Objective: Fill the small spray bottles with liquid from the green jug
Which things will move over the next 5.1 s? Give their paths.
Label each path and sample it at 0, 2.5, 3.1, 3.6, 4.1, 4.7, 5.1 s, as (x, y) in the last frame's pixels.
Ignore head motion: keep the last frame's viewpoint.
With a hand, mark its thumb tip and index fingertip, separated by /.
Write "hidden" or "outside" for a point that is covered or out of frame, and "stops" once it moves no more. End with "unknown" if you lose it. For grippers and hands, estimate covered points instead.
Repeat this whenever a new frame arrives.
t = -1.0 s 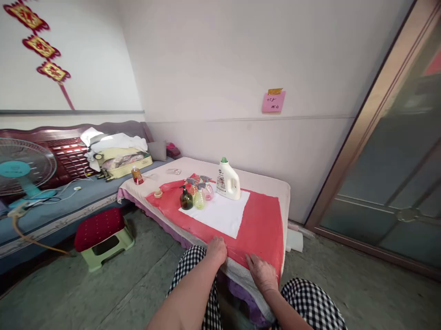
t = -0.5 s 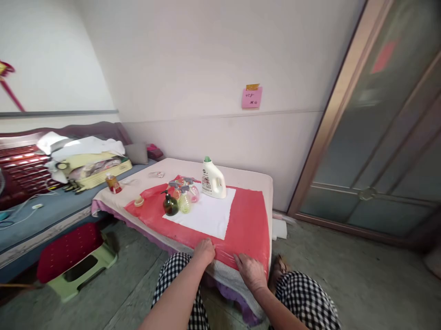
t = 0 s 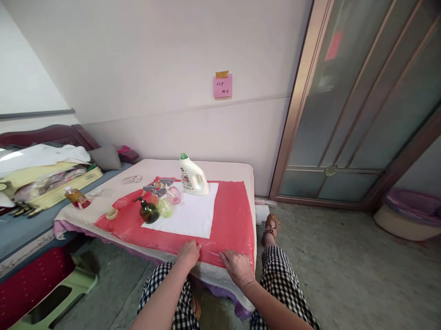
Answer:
ribbed clear yellow spray bottle: (165, 207) (165, 207) (165, 207) (165, 204) (190, 231) (212, 292) (225, 320)
grey and pale green trigger spray head with tube: (161, 192) (161, 192) (161, 192) (160, 193) (173, 212) (199, 263) (223, 286)
right hand: (222, 260)/(225, 255) (222, 259)/(225, 252) (223, 255)/(226, 257) (225, 253)/(226, 260) (223, 250)/(224, 259) (218, 292)/(213, 263) (217, 319)/(206, 304)

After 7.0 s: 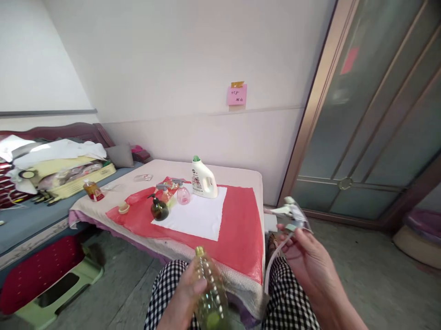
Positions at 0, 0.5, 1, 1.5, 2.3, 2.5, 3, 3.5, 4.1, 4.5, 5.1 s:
pale green detergent jug: (203, 180) (203, 180) (203, 180) (221, 178) (247, 183) (247, 182) (246, 182) stops
ribbed clear yellow spray bottle: (209, 295) (192, 196) (194, 196) (194, 196) (205, 203) (205, 203) (207, 205) stops
grey and pale green trigger spray head with tube: (294, 216) (228, 220) (224, 218) stops
left hand: (207, 277)/(210, 260) (197, 193)/(187, 193) (198, 192)/(190, 192) (198, 194)/(189, 193) (209, 207)/(205, 197) (209, 207)/(205, 197) (209, 210)/(207, 201) stops
right hand: (291, 226)/(284, 225) (230, 222)/(235, 223) (204, 182)/(208, 181) (214, 182)/(222, 172) (234, 191)/(232, 172) (233, 191)/(231, 172) (232, 191)/(228, 172) stops

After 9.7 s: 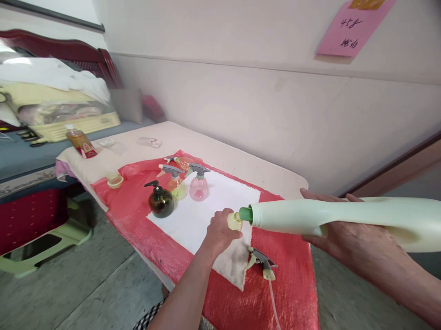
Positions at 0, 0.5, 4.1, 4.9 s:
pale green detergent jug: (342, 219) (342, 219) (283, 231) (274, 232)
ribbed clear yellow spray bottle: (234, 224) (234, 224) (227, 217) (226, 214)
left hand: (240, 234)/(235, 216) (240, 234)/(235, 216) (234, 226)/(229, 208) (232, 223)/(226, 208)
right hand: (305, 223)/(304, 193) (305, 221)/(304, 194) (287, 252)/(282, 193) (276, 247)/(270, 194)

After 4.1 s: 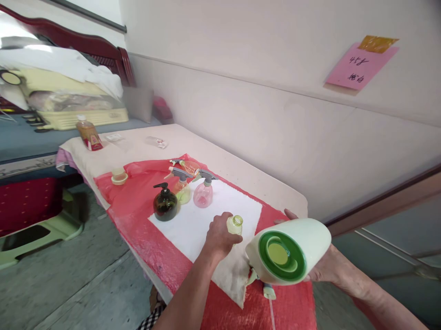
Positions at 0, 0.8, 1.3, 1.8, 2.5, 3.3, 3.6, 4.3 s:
pale green detergent jug: (291, 248) (282, 249) (257, 200) (243, 195) stops
ribbed clear yellow spray bottle: (234, 227) (232, 225) (227, 221) (222, 217) (243, 236) (269, 252) (270, 255) (274, 258)
grey and pale green trigger spray head with tube: (266, 288) (266, 288) (266, 288) (266, 288) (350, 236) (368, 255) (349, 251) (341, 251)
right hand: (296, 271)/(292, 210) (286, 265)/(279, 210) (255, 205)/(254, 198) (255, 237)/(253, 229) (332, 234)/(330, 232) (307, 249)/(307, 246) (300, 246)/(308, 257) (298, 249)/(312, 263)

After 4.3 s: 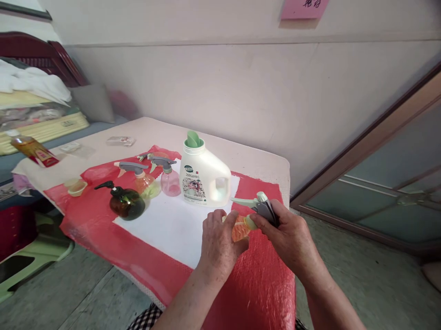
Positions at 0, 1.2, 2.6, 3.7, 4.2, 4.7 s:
ribbed clear yellow spray bottle: (239, 229) (238, 228) (236, 231) (223, 224) (215, 229) (210, 226)
grey and pale green trigger spray head with tube: (261, 209) (266, 204) (244, 201) (226, 177) (186, 188) (173, 186)
left hand: (240, 237)/(239, 215) (236, 233)/(247, 208) (241, 233)/(237, 210) (229, 215)/(217, 189) (186, 198)/(200, 198) (176, 196)/(187, 201)
right hand: (253, 216)/(267, 226) (252, 208)/(259, 221) (240, 216)/(237, 208) (234, 229)/(238, 197) (222, 248)/(222, 211) (229, 233)/(222, 214)

